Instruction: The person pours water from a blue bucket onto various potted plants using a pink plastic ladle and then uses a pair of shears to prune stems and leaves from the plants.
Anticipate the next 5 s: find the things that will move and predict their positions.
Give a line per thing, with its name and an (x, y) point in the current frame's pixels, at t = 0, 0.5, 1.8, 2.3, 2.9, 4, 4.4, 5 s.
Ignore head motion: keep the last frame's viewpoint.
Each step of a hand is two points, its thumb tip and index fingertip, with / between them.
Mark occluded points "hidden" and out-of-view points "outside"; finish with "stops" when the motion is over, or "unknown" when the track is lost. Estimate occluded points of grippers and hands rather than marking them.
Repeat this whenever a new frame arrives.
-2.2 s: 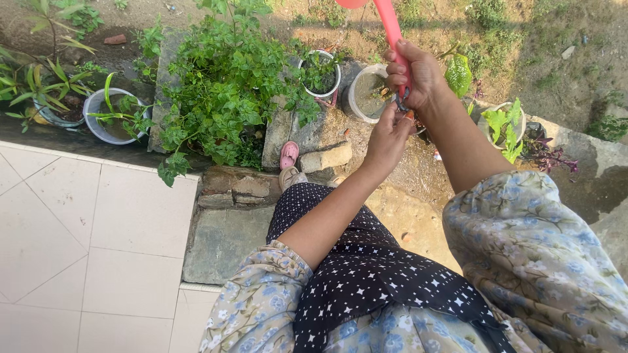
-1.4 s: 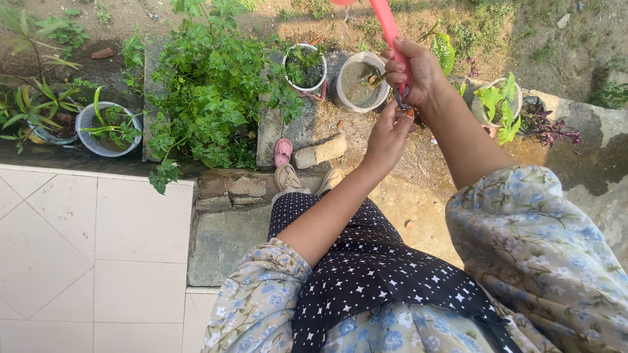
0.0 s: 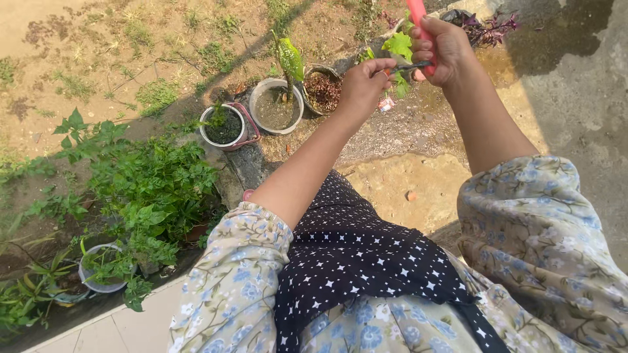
pink plastic ladle: (416, 8) (446, 13) (495, 3) (303, 22) (204, 61) (121, 85) (13, 217) outside
left hand: (385, 74)/(393, 65) (405, 58)/(416, 47) (425, 39)/(429, 29) (363, 108)/(353, 95) (296, 101)/(291, 89) (215, 146)/(213, 137) (111, 223)/(102, 212) (3, 315)/(8, 300)
right hand: (424, 18)/(419, 22) (448, 2)/(442, 4) outside (362, 65)/(348, 59) (268, 89)/(257, 82) (193, 125)/(178, 109) (87, 209)/(89, 211) (22, 276)/(26, 275)

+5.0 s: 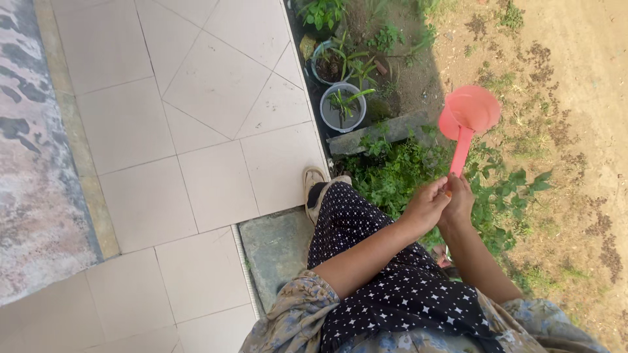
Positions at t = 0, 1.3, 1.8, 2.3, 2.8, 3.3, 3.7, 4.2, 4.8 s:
pink plastic ladle: (466, 131) outside outside outside outside outside outside outside outside
left hand: (451, 196)/(447, 180) outside outside outside outside outside outside outside outside
right hand: (454, 178)/(450, 177) outside outside outside outside outside outside outside outside

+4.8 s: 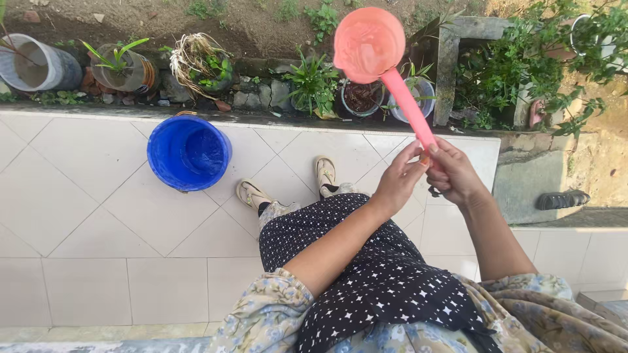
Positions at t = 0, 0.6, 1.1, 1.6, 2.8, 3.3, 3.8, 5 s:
pink plastic ladle: (388, 73) (501, 26) (300, 33) outside outside outside outside outside
left hand: (421, 161)/(413, 138) (487, 154)/(475, 128) (364, 145)/(357, 117) (196, 157)/(182, 128) outside outside outside outside
right hand: (430, 150)/(419, 146) (518, 110)/(510, 105) (364, 103)/(352, 98) (156, 50)/(157, 48) outside outside outside outside

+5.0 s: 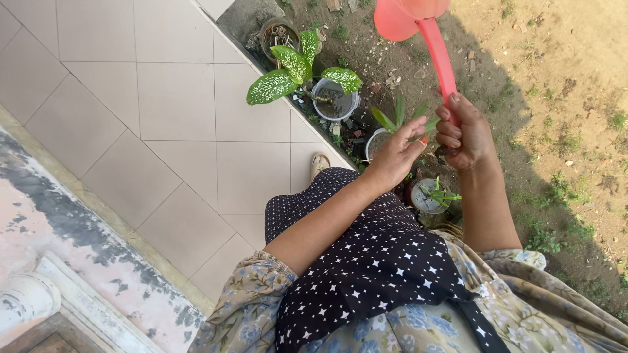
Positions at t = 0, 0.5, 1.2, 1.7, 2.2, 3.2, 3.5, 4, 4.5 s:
pink plastic ladle: (425, 22) (425, 2) outside outside outside (529, 145) (543, 169) (573, 214) outside
left hand: (426, 142)/(424, 118) (429, 124)/(431, 101) (342, 12)/outside outside outside (429, 225)/(442, 195) (460, 232)/(470, 209) (500, 280)/(507, 259) outside
right hand: (456, 96)/(443, 90) (449, 78)/(441, 79) outside outside outside (497, 202)/(488, 191) (513, 230)/(500, 216) (528, 274)/(521, 259) outside

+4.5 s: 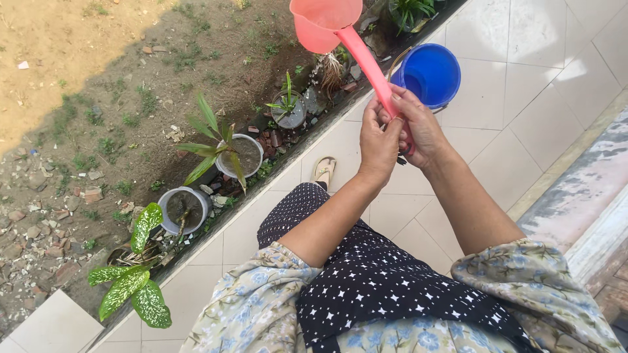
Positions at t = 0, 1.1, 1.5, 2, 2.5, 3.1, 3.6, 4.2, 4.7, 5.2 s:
pink plastic ladle: (343, 32) outside outside outside outside outside outside outside outside outside
left hand: (403, 112)/(388, 96) outside outside outside outside outside outside outside outside outside
right hand: (397, 95)/(385, 88) outside outside outside outside outside outside outside outside outside

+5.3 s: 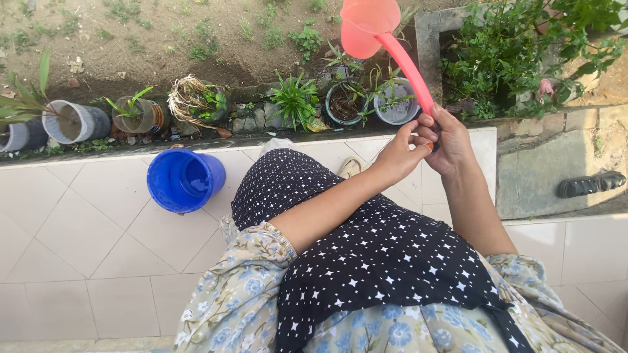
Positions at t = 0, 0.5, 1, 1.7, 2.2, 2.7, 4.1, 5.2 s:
pink plastic ladle: (383, 36) (469, 45) (515, 37) (434, 23) (418, 31) (425, 35) (195, 64) (187, 172)
left hand: (429, 147)/(415, 120) (480, 162)/(471, 129) (493, 164)/(492, 137) (449, 140)/(441, 122) (440, 137)/(431, 118) (443, 141)/(436, 123) (266, 103)/(268, 91) (189, 191)/(198, 191)
right hand: (436, 105)/(430, 109) (500, 116)/(484, 110) (520, 115)/(513, 117) (465, 105)/(459, 107) (454, 105)/(451, 109) (458, 107)/(452, 110) (273, 121)/(266, 121) (213, 168)/(214, 165)

